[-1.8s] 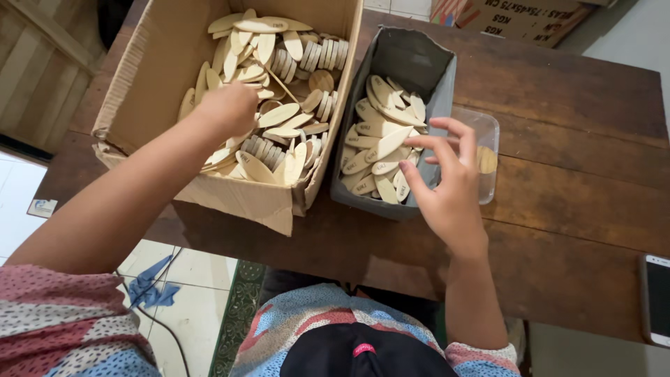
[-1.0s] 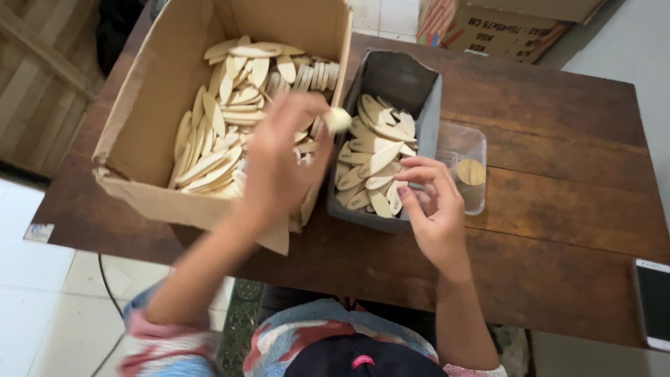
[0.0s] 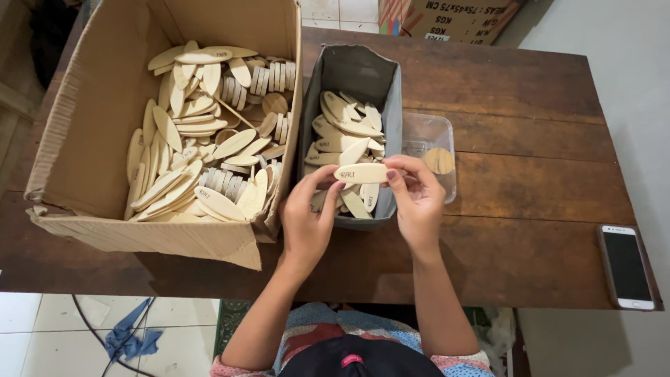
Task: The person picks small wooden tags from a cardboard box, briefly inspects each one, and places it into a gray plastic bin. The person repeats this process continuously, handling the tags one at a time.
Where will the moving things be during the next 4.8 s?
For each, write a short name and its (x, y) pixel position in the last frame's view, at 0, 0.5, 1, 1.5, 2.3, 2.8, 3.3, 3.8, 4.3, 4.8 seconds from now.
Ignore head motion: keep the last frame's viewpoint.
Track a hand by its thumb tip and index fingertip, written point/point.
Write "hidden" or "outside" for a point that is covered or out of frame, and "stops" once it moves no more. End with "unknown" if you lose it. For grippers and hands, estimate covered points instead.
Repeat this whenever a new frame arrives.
oval wooden tag: (363, 174) (363, 175) (364, 175) (366, 174) (368, 171) (366, 173) (367, 175) (378, 143) (362, 115) (362, 127)
left hand: (344, 182)/(339, 167) (333, 179)/(336, 167) (334, 177)/(338, 168) (334, 177)/(328, 165) (331, 178)/(332, 166) (331, 177)/(332, 169) (335, 177)/(336, 172) (343, 206)/(348, 192) (281, 243)/(285, 241) (209, 137)/(215, 138)
right hand: (389, 167)/(388, 162) (396, 175)/(395, 170) (398, 174)/(394, 170) (404, 171)/(401, 164) (403, 173)/(403, 163) (402, 172)/(401, 166) (405, 171)/(400, 169) (405, 140)/(404, 141) (367, 107)/(376, 112) (391, 166)/(398, 172)

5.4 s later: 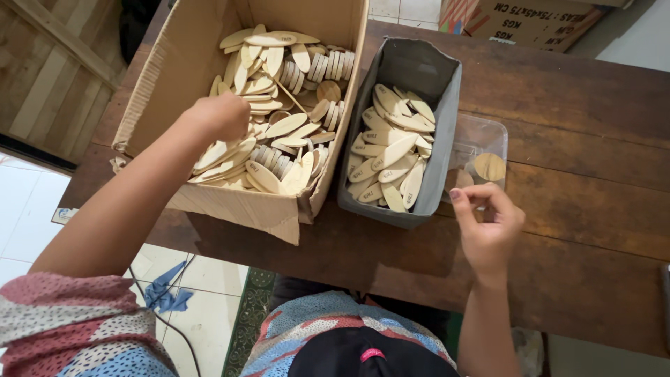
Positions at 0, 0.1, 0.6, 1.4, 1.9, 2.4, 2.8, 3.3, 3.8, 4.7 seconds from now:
oval wooden tag: hidden hidden (367, 132) (424, 185) (431, 189) (421, 181) (411, 211) (417, 187) stops
left hand: (243, 130)/(240, 126) (259, 127)/(254, 124) (322, 111)/(343, 120) (396, 187)/(392, 174) (407, 190)/(410, 189) (394, 192)/(389, 187) (393, 204)/(389, 194) (436, 223)/(433, 220) (402, 199)/(396, 172) (395, 197)/(385, 175)
right hand: (453, 188)/(457, 195) (453, 190)/(457, 197) (442, 197)/(436, 190) (444, 195)/(452, 178) (456, 191)/(458, 172) (444, 196)/(467, 169) (437, 210)/(447, 198) (430, 211)/(436, 193) (447, 195)/(443, 181) (442, 204)/(451, 188)

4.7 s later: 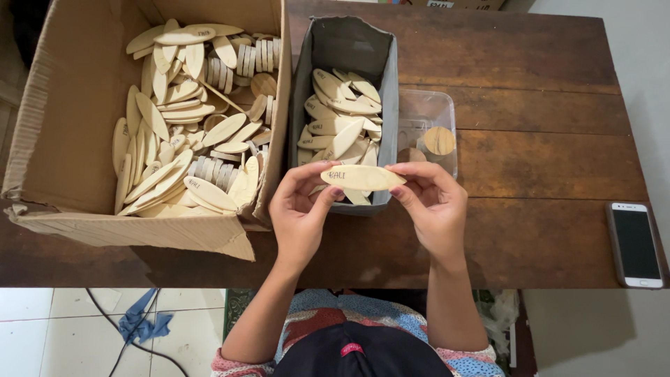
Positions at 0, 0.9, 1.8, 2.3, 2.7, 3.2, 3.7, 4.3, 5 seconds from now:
oval wooden tag: (362, 177) (364, 175) (371, 177) (372, 177) (371, 176) (383, 146) (333, 104) hidden hidden
left hand: (342, 187)/(327, 166) (342, 178)/(334, 176) (343, 187)/(342, 178) (340, 178)/(335, 177) (335, 176)/(335, 176) (317, 188)/(326, 197) (298, 232)/(305, 241) (188, 112)/(195, 106) (170, 138)/(160, 148)
right hand: (390, 186)/(398, 167) (395, 179)/(402, 175) (402, 179)/(412, 175) (406, 174)/(414, 170) (407, 178)/(416, 175) (411, 155)/(422, 155) (342, 124)/(342, 122) (388, 168)/(380, 161) (404, 184)/(397, 177)

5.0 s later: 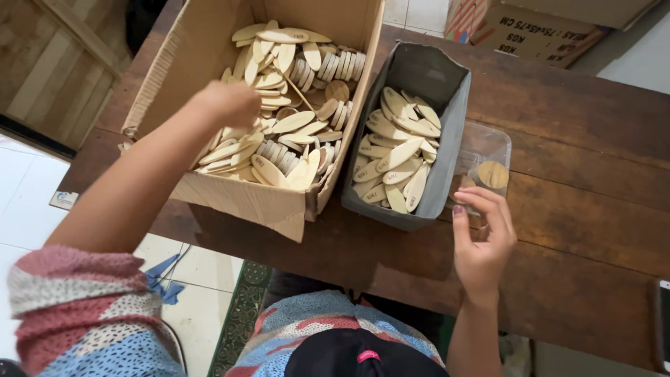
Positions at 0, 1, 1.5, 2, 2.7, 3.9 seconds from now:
oval wooden tag: hidden (430, 194) (437, 180) (429, 180) (425, 179) (437, 180)
left hand: (251, 120)/(241, 127) (410, 184)/(423, 187) (416, 195)/(423, 157) (395, 181)/(397, 162) (393, 180)/(394, 163) (402, 173)/(407, 168)
right hand: (462, 205)/(458, 196) (452, 197)/(455, 173) (455, 184)/(471, 167) (450, 189)/(461, 173) (452, 191)/(456, 174) (471, 184)/(462, 179)

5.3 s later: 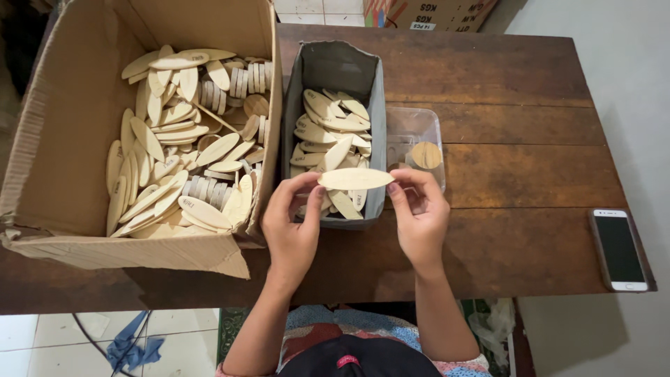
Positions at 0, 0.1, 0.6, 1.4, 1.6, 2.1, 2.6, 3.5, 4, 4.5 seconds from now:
oval wooden tag: (356, 179) (355, 180) (357, 185) (358, 182) (350, 161) hidden hidden hidden hidden hidden
oval wooden tag: hidden hidden hidden hidden hidden hidden hidden (321, 183) (363, 177) (359, 179)
left hand: (319, 186)/(316, 173) (320, 186)/(318, 175) (321, 185)/(320, 184) (307, 227)/(305, 227) (272, 290)/(265, 280) (154, 303)/(158, 295) (169, 156)/(176, 150) (281, 183)/(266, 181) (326, 185)/(323, 167) (323, 185)/(320, 168)
right hand: (391, 181)/(394, 170) (392, 181)/(394, 173) (395, 182)/(395, 177) (388, 190)/(392, 185) (361, 170)/(373, 173) (329, 158)/(321, 137) (340, 199)/(334, 166) (357, 212)/(367, 176) (402, 180)/(405, 174) (391, 183)/(398, 177)

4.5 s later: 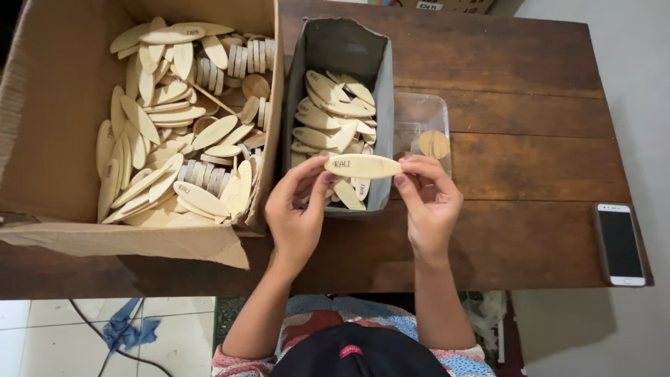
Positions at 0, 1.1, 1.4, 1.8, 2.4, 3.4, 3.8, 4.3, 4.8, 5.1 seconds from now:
oval wooden tag: (363, 167) (360, 166) (357, 167) (359, 170) (360, 174) (363, 122) (351, 110) hidden hidden hidden
left hand: (326, 173)/(323, 155) (327, 176)/(323, 153) (325, 177)/(320, 153) (323, 175)/(324, 159) (324, 174)/(327, 167) (334, 186)/(315, 158) (328, 206)/(328, 190) (135, 90)/(131, 111) (205, 141)/(213, 143) (215, 143)/(200, 159)
right hand: (396, 172)/(404, 165) (399, 164)/(403, 160) (400, 169)/(401, 162) (395, 173)/(396, 163) (398, 171)/(394, 164) (390, 136)/(398, 131) (361, 123)/(373, 117) (369, 172)/(370, 177) (372, 203)/(368, 207) (366, 205)/(360, 207)

